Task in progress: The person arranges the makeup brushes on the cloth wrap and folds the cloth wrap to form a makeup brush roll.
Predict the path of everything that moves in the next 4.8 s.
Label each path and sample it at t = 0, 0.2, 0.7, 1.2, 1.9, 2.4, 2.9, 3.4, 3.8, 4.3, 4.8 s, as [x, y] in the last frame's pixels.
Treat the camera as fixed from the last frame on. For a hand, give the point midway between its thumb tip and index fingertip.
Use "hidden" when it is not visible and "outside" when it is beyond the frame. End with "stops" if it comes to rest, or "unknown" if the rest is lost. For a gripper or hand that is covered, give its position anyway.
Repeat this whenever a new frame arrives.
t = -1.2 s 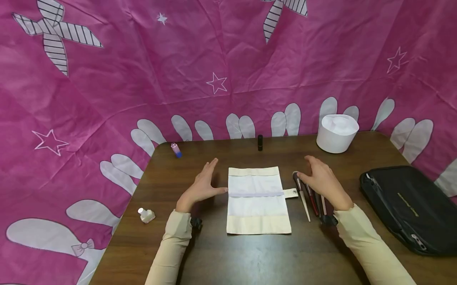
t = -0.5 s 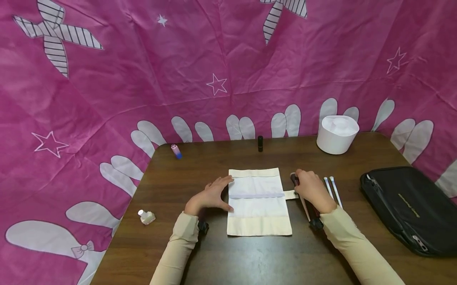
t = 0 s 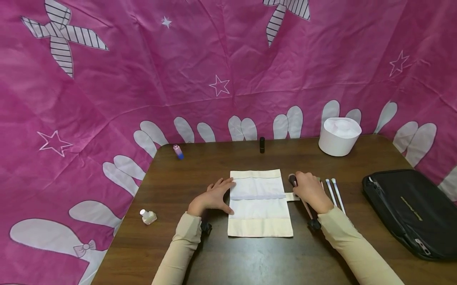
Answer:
cream-handled makeup brush with dark fluffy head: [303, 200] [303, 197] [286, 184] [268, 172] [256, 174] [251, 170] [242, 181] [239, 186] [238, 197] [237, 201] [236, 202]
right hand: [294, 185] [294, 182] [282, 168] [270, 160] [257, 165] [254, 162] [244, 172] [236, 176] [237, 184] stops

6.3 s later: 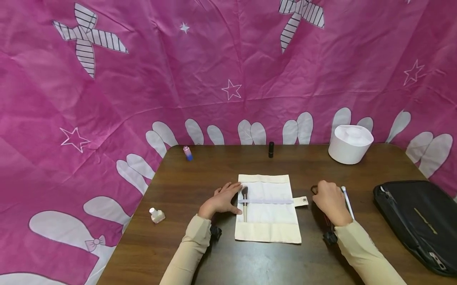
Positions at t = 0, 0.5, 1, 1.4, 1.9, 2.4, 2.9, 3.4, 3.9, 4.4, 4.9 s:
red-handled makeup brush: [319, 205] [317, 204] [309, 193] [294, 182] [277, 173] [263, 180] [257, 183] [260, 184] [256, 195] [256, 203] [256, 206]
right hand: [317, 198] [314, 197] [304, 184] [293, 172] [278, 168] [265, 175] [259, 178] [262, 177] [255, 186] [258, 192] [257, 196]

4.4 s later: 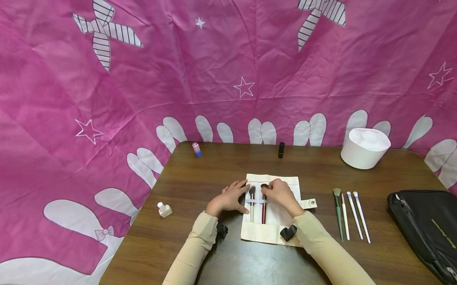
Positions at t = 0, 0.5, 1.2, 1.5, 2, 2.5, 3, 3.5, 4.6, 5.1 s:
green makeup brush: [339, 213] [339, 213] [339, 213] [339, 213] [338, 213] [337, 213] [335, 214] [323, 194] [297, 184] [292, 181]
right hand: [266, 192] [265, 197] [286, 177] [297, 178] [328, 195] [336, 203] [330, 201] [326, 180] [303, 177] [296, 172]

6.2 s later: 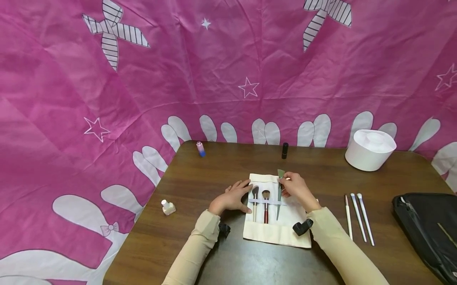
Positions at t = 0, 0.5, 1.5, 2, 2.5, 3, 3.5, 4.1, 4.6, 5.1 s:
green makeup brush: [279, 195] [278, 203] stops
thin cream makeup brush with small brown tip: hidden [350, 217] [350, 217] [350, 217] [350, 217] [350, 217] [348, 216] [331, 205] [313, 185] [300, 187]
right hand: [279, 182] [277, 192] [283, 184] [302, 185] [322, 190] [345, 201] [344, 206] [327, 190] [318, 177] [305, 177]

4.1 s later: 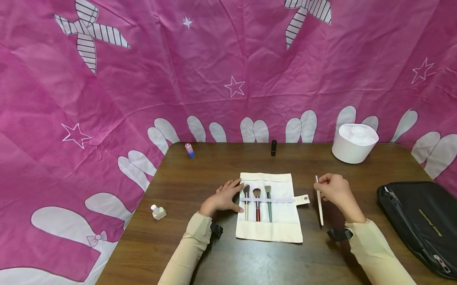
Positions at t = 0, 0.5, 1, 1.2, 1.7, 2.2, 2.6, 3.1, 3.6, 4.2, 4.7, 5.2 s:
thin cream makeup brush with small brown tip: [319, 200] [301, 181] [289, 184] [285, 184] [281, 186] [276, 196] [277, 200] [276, 204] [276, 207] stops
right hand: [315, 186] [306, 173] [293, 174] [288, 174] [281, 174] [274, 184] [274, 188] [276, 195] [277, 198] [276, 195] [295, 183] [319, 188]

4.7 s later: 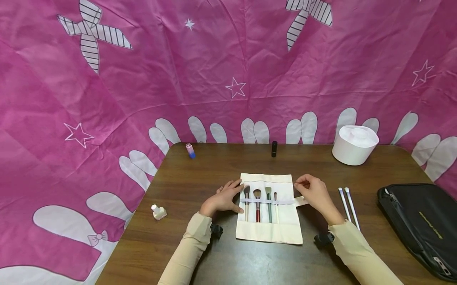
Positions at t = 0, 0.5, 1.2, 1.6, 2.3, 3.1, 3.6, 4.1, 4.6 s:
slim white makeup brush: [347, 211] [348, 211] [349, 212] [344, 213] [320, 187] [297, 176] [287, 182] [284, 191] [284, 200]
right hand: [295, 184] [319, 189] [346, 202] [339, 203] [320, 177] [299, 170] [288, 176] [283, 182] [281, 188]

